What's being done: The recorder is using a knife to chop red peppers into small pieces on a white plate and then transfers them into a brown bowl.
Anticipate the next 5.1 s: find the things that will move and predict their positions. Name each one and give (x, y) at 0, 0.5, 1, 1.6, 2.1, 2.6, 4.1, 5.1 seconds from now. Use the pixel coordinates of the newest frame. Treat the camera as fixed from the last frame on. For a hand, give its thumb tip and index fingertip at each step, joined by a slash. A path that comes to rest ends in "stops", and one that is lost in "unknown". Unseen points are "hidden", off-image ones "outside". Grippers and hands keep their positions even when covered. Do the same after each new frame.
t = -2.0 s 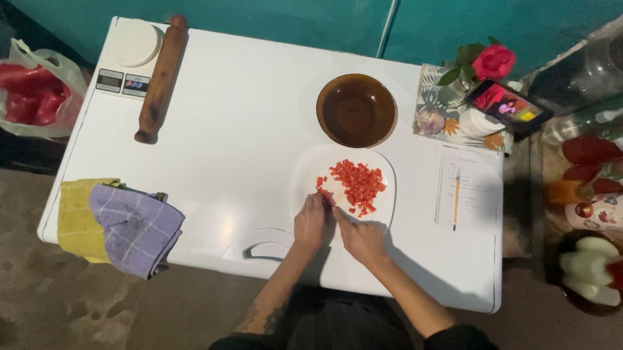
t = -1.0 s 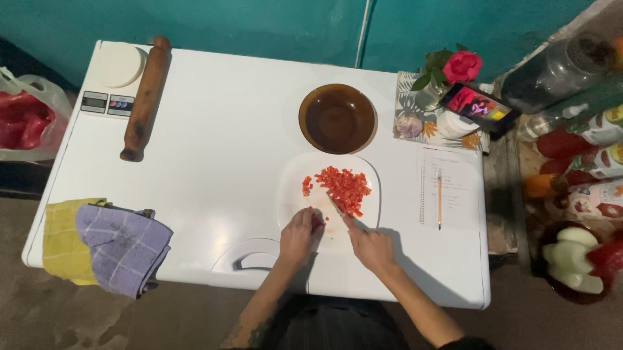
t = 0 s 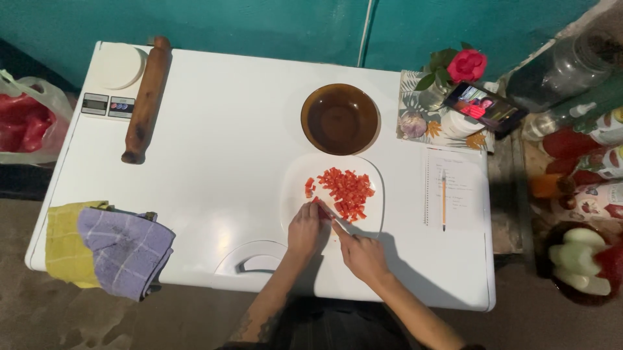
blue-handled knife: (336, 219) (324, 212) (329, 218) (329, 217) (335, 223) (340, 228) (322, 219) (327, 222)
right hand: (343, 240)/(335, 221) (336, 232)/(328, 212) (344, 242)/(334, 222) (343, 241)/(334, 220) (353, 248)/(343, 227) (354, 253)/(346, 229) (339, 240)/(328, 220) (343, 246)/(333, 223)

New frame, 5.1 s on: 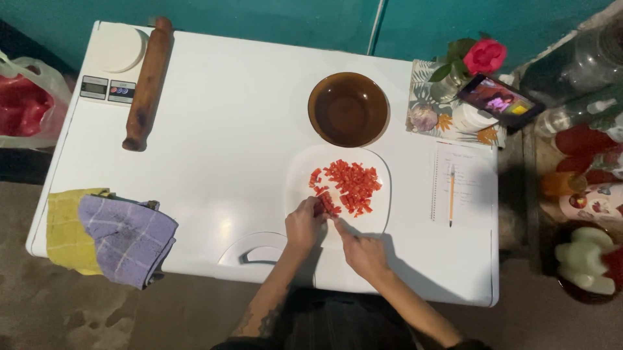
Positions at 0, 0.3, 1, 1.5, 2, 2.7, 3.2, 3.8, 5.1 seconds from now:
blue-handled knife: (333, 216) (343, 228) (331, 216) (327, 213) (329, 218) (334, 228) (327, 223) (325, 216) (325, 218)
left hand: (329, 214)/(318, 203) (329, 214)/(318, 201) (318, 215)/(314, 207) (322, 213)/(315, 208) (323, 218)/(314, 208) (320, 215)/(313, 208) (315, 217)/(309, 208) (314, 212)/(311, 209) (314, 217)/(310, 212)
right hand: (349, 241)/(339, 217) (364, 256)/(354, 232) (344, 239)/(333, 217) (340, 234)/(331, 213) (339, 239)/(331, 219) (352, 256)/(341, 234) (337, 243)/(329, 220) (336, 235)/(327, 215) (338, 240)/(329, 217)

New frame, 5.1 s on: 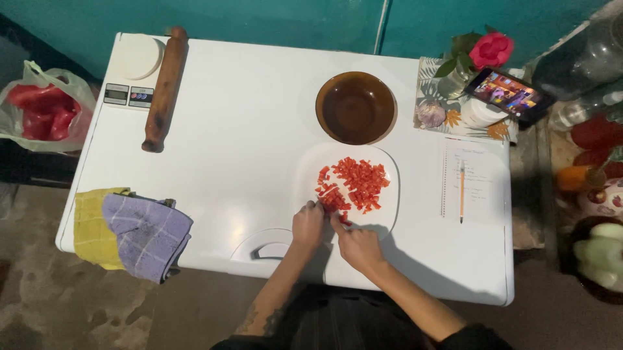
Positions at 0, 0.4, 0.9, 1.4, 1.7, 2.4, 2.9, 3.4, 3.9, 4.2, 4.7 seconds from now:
blue-handled knife: (331, 215) (341, 225) (336, 219) (332, 219) (342, 228) (333, 217) (340, 223) (341, 225) (350, 193) (340, 183) (340, 187)
left hand: (321, 215)/(317, 210) (325, 212)/(317, 208) (323, 211)/(317, 208) (321, 213)/(316, 209) (323, 209)/(316, 205) (324, 214)/(319, 209) (314, 209)/(313, 209) (320, 206)/(318, 205) (328, 180)/(323, 172) (325, 174)/(323, 172) (324, 174)/(322, 176)
right hand: (344, 237)/(335, 214) (359, 255)/(349, 231) (349, 242)/(340, 220) (346, 244)/(335, 220) (358, 254)/(350, 231) (344, 237)/(335, 214) (349, 243)/(340, 223) (352, 246)/(342, 226) (366, 217)/(357, 197) (350, 199)/(341, 185) (362, 212)/(347, 190)

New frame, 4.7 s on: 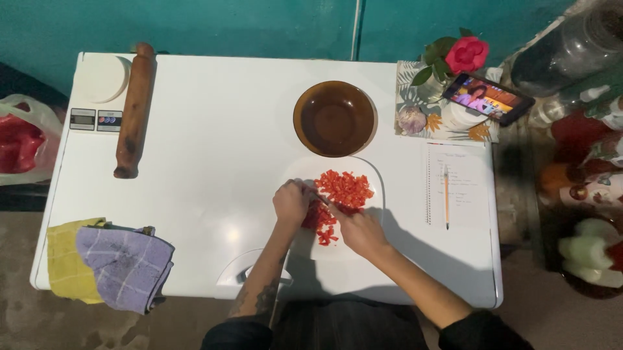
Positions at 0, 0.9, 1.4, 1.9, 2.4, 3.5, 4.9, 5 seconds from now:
blue-handled knife: (325, 201) (325, 202) (322, 203) (333, 210) (344, 212) (343, 245) (336, 246) (337, 247)
left hand: (308, 188)/(306, 190) (312, 201)/(310, 194) (312, 201)/(308, 195) (309, 197)/(311, 194) (319, 233)/(320, 229) stops
right hand: (349, 225)/(332, 203) (343, 226)/(330, 204) (342, 226)/(325, 204) (354, 230)/(335, 212) (358, 235)/(347, 213) (360, 271)/(350, 250) (352, 268)/(339, 247) (351, 268)/(339, 249)

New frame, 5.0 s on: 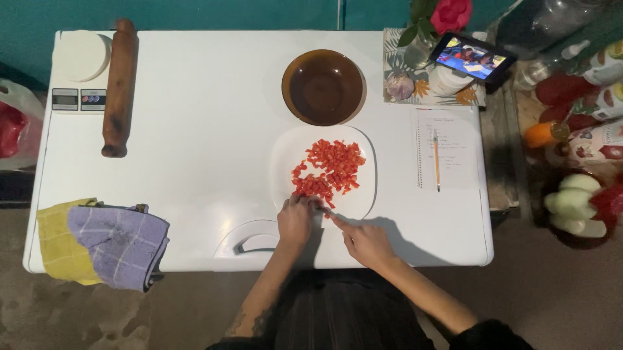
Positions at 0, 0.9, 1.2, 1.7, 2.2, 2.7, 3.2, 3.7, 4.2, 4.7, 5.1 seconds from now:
blue-handled knife: (331, 214) (348, 214) (355, 209) (343, 214) (340, 215) (341, 216) (344, 207) (353, 203) (358, 198) (347, 193) (370, 181)
left hand: (311, 204)/(309, 201) (333, 206)/(331, 197) (332, 209)/(341, 201) (326, 208)/(327, 198) (325, 205)/(324, 198) (323, 200)/(317, 199) (315, 216)/(323, 192) (316, 204)/(320, 175) (316, 199)/(307, 175) (285, 194)/(307, 185) (297, 198)/(281, 184)
right hand: (346, 233)/(334, 216) (361, 241)/(354, 216) (369, 238)/(363, 215) (357, 240)/(350, 219) (353, 238)/(344, 218) (362, 242)/(346, 216) (350, 223)/(343, 199) (356, 217)/(355, 196) (364, 211)/(365, 195) (359, 208)/(358, 193) (372, 197)/(381, 195)

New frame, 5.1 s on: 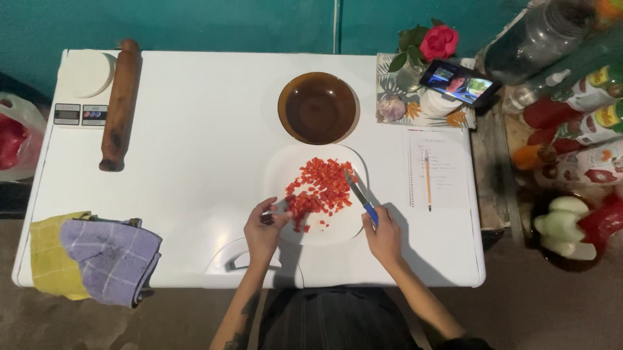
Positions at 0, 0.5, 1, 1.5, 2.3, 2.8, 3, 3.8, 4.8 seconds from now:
blue-handled knife: (362, 198) (366, 195) (348, 146) (266, 148) (284, 120) (279, 116) (285, 114) (302, 111) (319, 135)
white plate: (316, 193) (321, 201) (292, 164) (285, 129) (282, 125) (280, 128) (280, 128) (273, 132) (272, 128)
diced red pepper pile: (320, 189) (323, 193) (293, 150) (282, 101) (294, 98) (303, 93) (305, 99) (311, 99) (313, 107)
left hand: (290, 214)/(275, 199) (279, 222)/(266, 211) (258, 198)/(239, 183) (243, 160)/(239, 150) (240, 153)/(236, 145) (238, 156)/(232, 147) (239, 156)/(232, 149) (230, 155)/(226, 148) (225, 152)/(222, 143)
right hand: (364, 215)/(372, 213) (365, 219)/(375, 216) (352, 164)/(356, 165) (288, 173)/(274, 153) (296, 142)/(291, 127) (290, 140)/(285, 123) (296, 137)/(291, 123) (306, 130)/(305, 117) (345, 150)/(328, 136)

